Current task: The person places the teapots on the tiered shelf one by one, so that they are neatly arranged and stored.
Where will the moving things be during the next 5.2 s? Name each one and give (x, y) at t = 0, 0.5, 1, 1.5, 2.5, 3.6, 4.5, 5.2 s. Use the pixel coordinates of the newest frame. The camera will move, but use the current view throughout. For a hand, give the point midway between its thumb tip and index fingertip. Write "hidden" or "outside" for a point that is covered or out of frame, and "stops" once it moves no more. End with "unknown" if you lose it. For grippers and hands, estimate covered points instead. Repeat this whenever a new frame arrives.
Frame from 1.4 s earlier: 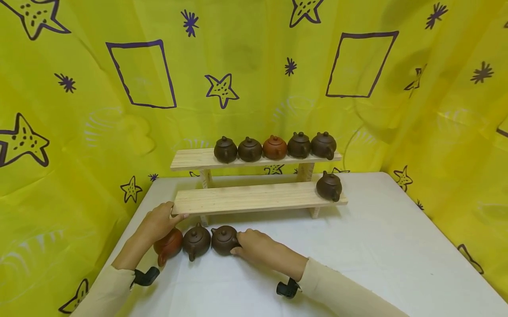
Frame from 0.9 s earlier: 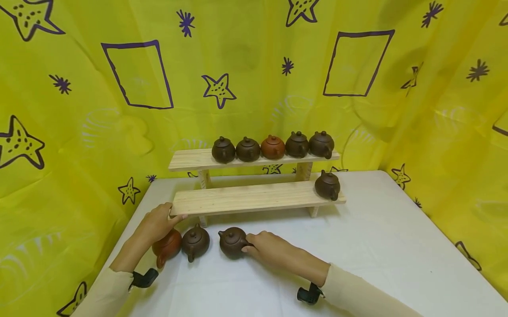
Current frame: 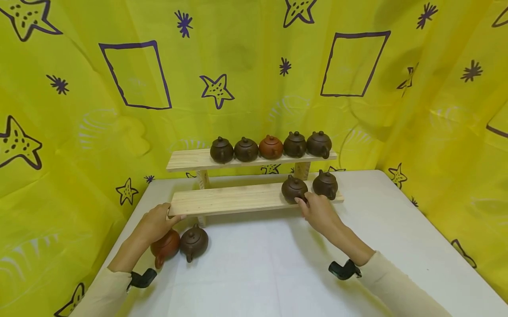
dark brown clay teapot: (194, 242) (194, 242) (194, 242) (194, 242) (196, 241) (202, 242) (248, 201) (273, 190)
right hand: (304, 205) (308, 203) (308, 209) (271, 242) (212, 257) (217, 252) (262, 217) (279, 204)

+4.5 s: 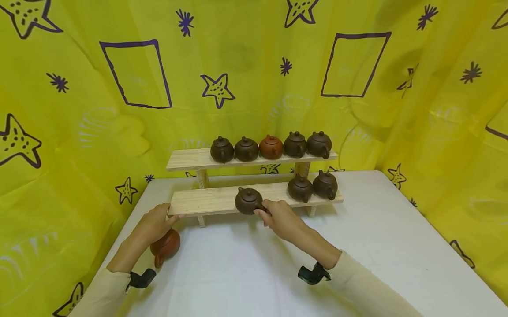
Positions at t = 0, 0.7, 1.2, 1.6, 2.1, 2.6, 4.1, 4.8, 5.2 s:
dark brown clay teapot: (248, 201) (273, 190) stops
reddish-orange clay teapot: (165, 244) (165, 244) (165, 244) (165, 244) (165, 244) (165, 244) (166, 241) (177, 248) (193, 250)
right hand: (262, 217) (279, 204) (281, 203) (281, 207) (257, 240) (189, 272) (180, 253) (195, 258) (212, 260)

